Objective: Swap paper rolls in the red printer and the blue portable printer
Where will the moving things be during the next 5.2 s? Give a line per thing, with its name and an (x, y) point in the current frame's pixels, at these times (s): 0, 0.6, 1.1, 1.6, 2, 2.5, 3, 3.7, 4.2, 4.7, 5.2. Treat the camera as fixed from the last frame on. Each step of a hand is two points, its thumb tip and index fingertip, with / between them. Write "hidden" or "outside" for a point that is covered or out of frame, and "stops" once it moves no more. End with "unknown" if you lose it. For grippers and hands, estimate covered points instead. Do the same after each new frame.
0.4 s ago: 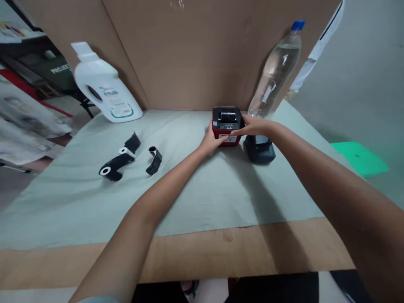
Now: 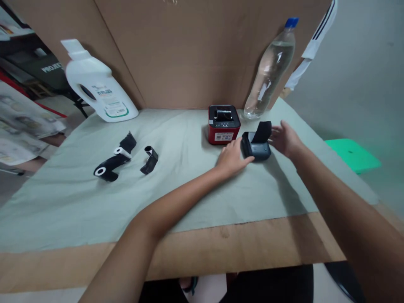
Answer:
dark blue portable printer: (256, 147) (208, 176) (191, 189) (194, 186) (192, 187) (192, 189) stops
left hand: (252, 156)/(243, 135) (212, 198)/(198, 162) (196, 210)/(181, 178) (196, 208)/(181, 177) (196, 208)/(181, 175) (196, 210)/(182, 179) (196, 211)/(182, 180) (196, 211)/(182, 179) (194, 209)/(182, 179) (195, 211)/(182, 180) (189, 208)/(181, 180)
right hand: (278, 113)/(269, 126) (224, 158)/(215, 153) (202, 171)/(199, 164) unknown

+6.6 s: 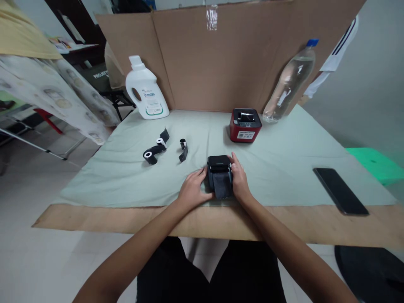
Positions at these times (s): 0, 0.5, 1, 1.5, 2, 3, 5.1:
dark blue portable printer: (220, 177) (220, 178) (218, 178) (219, 179) (220, 175) (219, 176) (222, 167)
black paper roll with white core: hidden hidden hidden hidden hidden (220, 168) (162, 163)
left hand: (212, 193)/(209, 168) (209, 195)/(211, 168) (211, 193)/(210, 162) (213, 193)/(211, 161) (213, 193)/(209, 162) (221, 195)/(211, 162) (214, 184)/(212, 165)
right hand: (232, 163)/(230, 151) (233, 167)/(230, 157) (233, 169)/(230, 164) (231, 162)/(229, 153) (228, 159)/(230, 145) (223, 169)/(222, 164) (164, 155)/(163, 153)

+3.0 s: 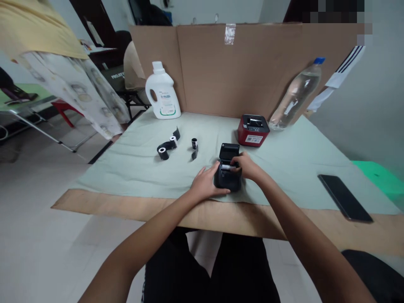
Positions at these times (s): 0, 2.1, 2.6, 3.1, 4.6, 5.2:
dark blue portable printer: (228, 175) (233, 166) (233, 169) hidden (230, 175) (231, 176)
black paper roll with white core: (229, 167) (174, 159) (176, 152) stops
black paper roll with white core: (163, 153) (163, 153) (161, 151) (168, 134) (231, 163) (232, 170)
left hand: (229, 193)/(221, 161) (224, 182)/(221, 164) (222, 178)/(222, 162) unknown
right hand: (231, 169)/(229, 164) (177, 152)/(175, 150) (160, 151)/(162, 149) (174, 139)/(177, 132) (233, 168)/(237, 170) (241, 156)/(243, 145)

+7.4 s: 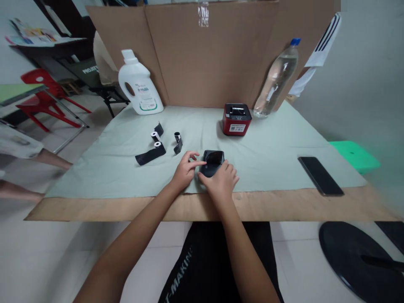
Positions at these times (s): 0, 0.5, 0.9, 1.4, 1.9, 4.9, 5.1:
red printer with black lid: (237, 120) (237, 120) (237, 120) (237, 120) (237, 119) (213, 159) (214, 159)
dark blue portable printer: (213, 163) (263, 142) (276, 143) stops
left hand: (193, 166)/(205, 165) (202, 174)/(203, 163) (202, 175)/(203, 164) (214, 144)/(210, 142) (231, 115)/(231, 110) (199, 160)/(201, 139) (199, 160)/(199, 140)
right hand: (201, 173)/(224, 161) (252, 153)/(267, 144) (269, 148)/(283, 140) (272, 125)/(279, 114) (235, 123)/(243, 113) unknown

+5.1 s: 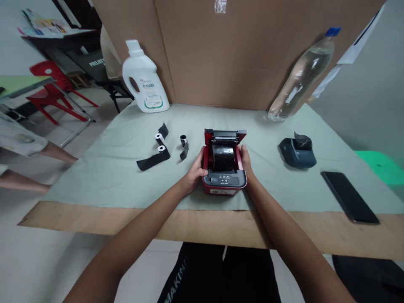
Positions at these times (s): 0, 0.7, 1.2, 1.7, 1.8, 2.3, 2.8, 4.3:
glossy black paper roll with white core: (223, 158) (224, 162) (225, 154) (227, 155) (227, 155) (183, 137) (170, 140) (172, 134)
left hand: (208, 171)/(208, 146) (210, 174)/(217, 175) (212, 158)/(211, 165) (214, 163)/(217, 163) (215, 163)/(218, 163) (184, 142)/(181, 129) (161, 131)/(153, 128) (177, 139)/(169, 136)

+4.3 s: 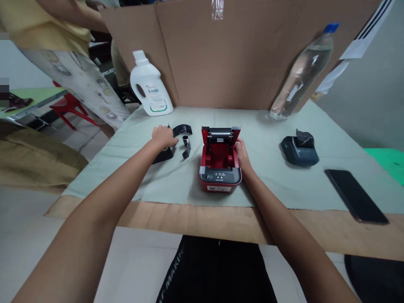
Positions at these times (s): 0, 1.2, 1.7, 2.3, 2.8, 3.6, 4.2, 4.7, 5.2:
thin black paper roll: (187, 143) (188, 142) (213, 157) (220, 165) (222, 165) hidden hidden hidden hidden
left hand: (180, 140)/(172, 137) (188, 143)/(189, 137) (213, 154)/(214, 147) (222, 161)/(224, 164) (218, 161)/(217, 164) (214, 159)/(214, 163) (206, 161)/(206, 141) (210, 160)/(210, 159) (205, 161)/(202, 140)
right hand: (238, 140)/(230, 139) (238, 140)/(230, 140) (238, 140)/(230, 141) (237, 141)/(231, 137) (244, 139)/(233, 140) (237, 147)/(229, 140) (233, 153)/(226, 143) stops

